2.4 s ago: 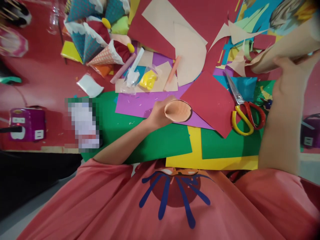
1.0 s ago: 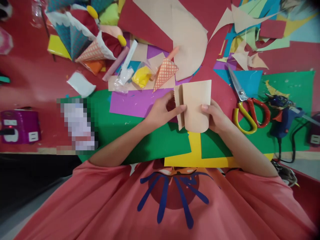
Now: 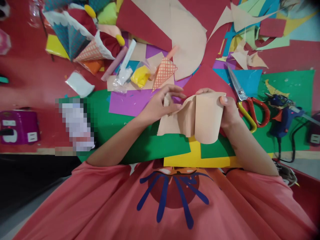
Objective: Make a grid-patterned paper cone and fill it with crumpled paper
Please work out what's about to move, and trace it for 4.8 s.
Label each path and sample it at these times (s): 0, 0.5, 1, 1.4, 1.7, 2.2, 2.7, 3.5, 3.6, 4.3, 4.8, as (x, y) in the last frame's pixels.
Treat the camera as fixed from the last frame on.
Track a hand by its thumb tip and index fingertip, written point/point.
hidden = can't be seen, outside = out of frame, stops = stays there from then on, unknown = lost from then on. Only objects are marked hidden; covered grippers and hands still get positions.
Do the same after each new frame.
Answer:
beige tissue paper roll: (209, 117) (206, 116) (205, 111) (204, 116) (208, 110) (211, 109) (219, 101) (202, 112) (209, 107) (201, 117) (202, 117)
beige tissue sheet: (175, 121) (175, 120) (175, 117) (171, 123) (175, 121) (177, 126) (173, 125) (166, 92) stops
beige tissue sheet: hidden hidden hidden hidden hidden hidden hidden (180, 114) (179, 111) (177, 124) (171, 127)
left hand: (184, 106)/(180, 97) (187, 102)/(176, 111) (181, 99)/(180, 101) (184, 107)/(180, 110) (184, 105)/(180, 108) (186, 116)/(180, 116) (183, 118)/(180, 119) (179, 98)/(174, 81) (172, 93)/(168, 79) (184, 105)/(184, 102) (181, 100)/(174, 109)
right hand: (219, 95)/(198, 93) (214, 96)/(198, 93) (222, 88)/(206, 87) (212, 100)/(194, 94) (222, 90)/(202, 92) (228, 76)/(200, 89) (242, 64)/(206, 80) (212, 85)/(193, 93) (220, 80)/(200, 87) (208, 103)/(186, 98) (207, 102)/(189, 99)

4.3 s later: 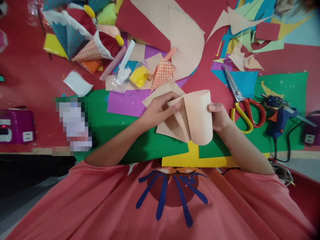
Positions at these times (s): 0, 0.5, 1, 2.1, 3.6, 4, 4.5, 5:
beige tissue paper roll: (198, 117) (199, 117) (197, 119) (200, 114) (197, 122) (201, 120) (204, 113) (204, 114)
beige tissue sheet: (175, 123) (169, 127) (172, 126) (174, 120) (170, 133) (168, 133) (172, 128) (176, 120)
left hand: (182, 105)/(182, 103) (179, 101)/(172, 109) (177, 101)/(177, 108) (186, 105)/(171, 113) (183, 108)/(176, 113) (186, 121)/(177, 121) (186, 110)/(177, 115) (185, 123)/(175, 122)
right hand: (205, 103)/(185, 99) (205, 102)/(187, 99) (207, 108)/(186, 101) (216, 97)/(188, 94) (208, 104)/(184, 100) (209, 99)/(190, 100) (215, 90)/(194, 96) (215, 88)/(193, 97)

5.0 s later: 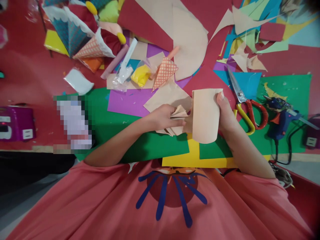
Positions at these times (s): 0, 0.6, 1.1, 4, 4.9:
beige tissue paper roll: (206, 115) (211, 107) (220, 99) (208, 117) (212, 115)
beige tissue sheet: (177, 120) (178, 119) (171, 103) (177, 94) (177, 94)
left hand: (187, 123)/(177, 123) (187, 124)/(175, 122) (179, 105)/(172, 97) (190, 117)/(182, 117) (189, 123)/(182, 118)
right hand: (219, 88)/(196, 97) (229, 80)/(201, 89) (246, 70)/(211, 79) (224, 101)/(198, 104) (227, 100)/(200, 102)

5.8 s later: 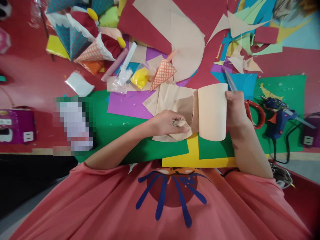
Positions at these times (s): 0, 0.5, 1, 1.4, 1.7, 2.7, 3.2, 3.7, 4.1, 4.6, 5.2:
beige tissue paper roll: (213, 112) (253, 80) (272, 55) stops
beige tissue sheet: (176, 130) (178, 121) (180, 111) (185, 108) (185, 104) (184, 103) (185, 104) (183, 105) (180, 102) (179, 101) (179, 100)
left hand: (188, 130)/(179, 129) (187, 120)/(180, 118) (181, 108)/(176, 105) (181, 107)/(176, 99) (175, 95)/(168, 92) (176, 95)/(173, 99) (188, 120)/(197, 105) (188, 115)/(190, 106) (184, 110)/(182, 98) (182, 106)/(181, 96) (182, 105)/(181, 93)
right hand: (224, 87)/(206, 96) (271, 59)/(254, 54) unknown

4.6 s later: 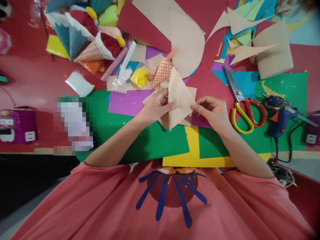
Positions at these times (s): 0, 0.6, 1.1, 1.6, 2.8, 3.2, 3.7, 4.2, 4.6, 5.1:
beige tissue sheet: (179, 99) (179, 99) (180, 100) (181, 109) (184, 103) (182, 95) (184, 96) (183, 110) (182, 109) (186, 106)
left hand: (182, 105)/(181, 94) (182, 104)/(181, 91) (176, 97)/(173, 89) (176, 99)/(177, 84) (185, 105)/(183, 106) (181, 100)/(179, 101) (182, 102)/(179, 104) (176, 101)/(180, 99) (174, 103)/(177, 103) (182, 103)/(178, 102)
right hand: (190, 106)/(194, 107) (190, 108)/(198, 102) (193, 111)/(189, 107) (192, 115)/(186, 114) (198, 107)/(194, 99) (202, 96)/(196, 94) (197, 100)/(202, 105) (199, 100)/(199, 103) (201, 100)/(200, 103) (206, 93)/(196, 96)

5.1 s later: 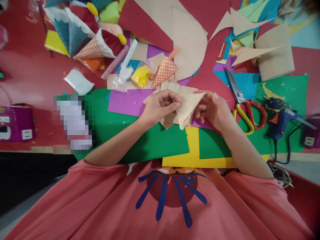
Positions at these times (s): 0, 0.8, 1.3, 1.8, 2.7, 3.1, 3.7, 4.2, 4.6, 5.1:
beige tissue sheet: (187, 107) (194, 104) (195, 104) (198, 109) (192, 111) (188, 110) (193, 108) stops
left hand: (184, 104)/(179, 103) (188, 105)/(186, 108) (187, 105)/(182, 102) (187, 107)/(180, 106) (186, 105)/(178, 104) (190, 105)/(182, 110) (190, 108)/(182, 109) (187, 106)/(182, 110) (182, 110)/(182, 111) (182, 110)/(182, 110)
right hand: (208, 94)/(197, 96) (191, 107)/(190, 103) (193, 107)/(191, 101) (197, 107)/(195, 102) (199, 109)/(190, 115) (200, 108)/(196, 114) (187, 111)/(191, 111) (192, 107)/(196, 108) stops

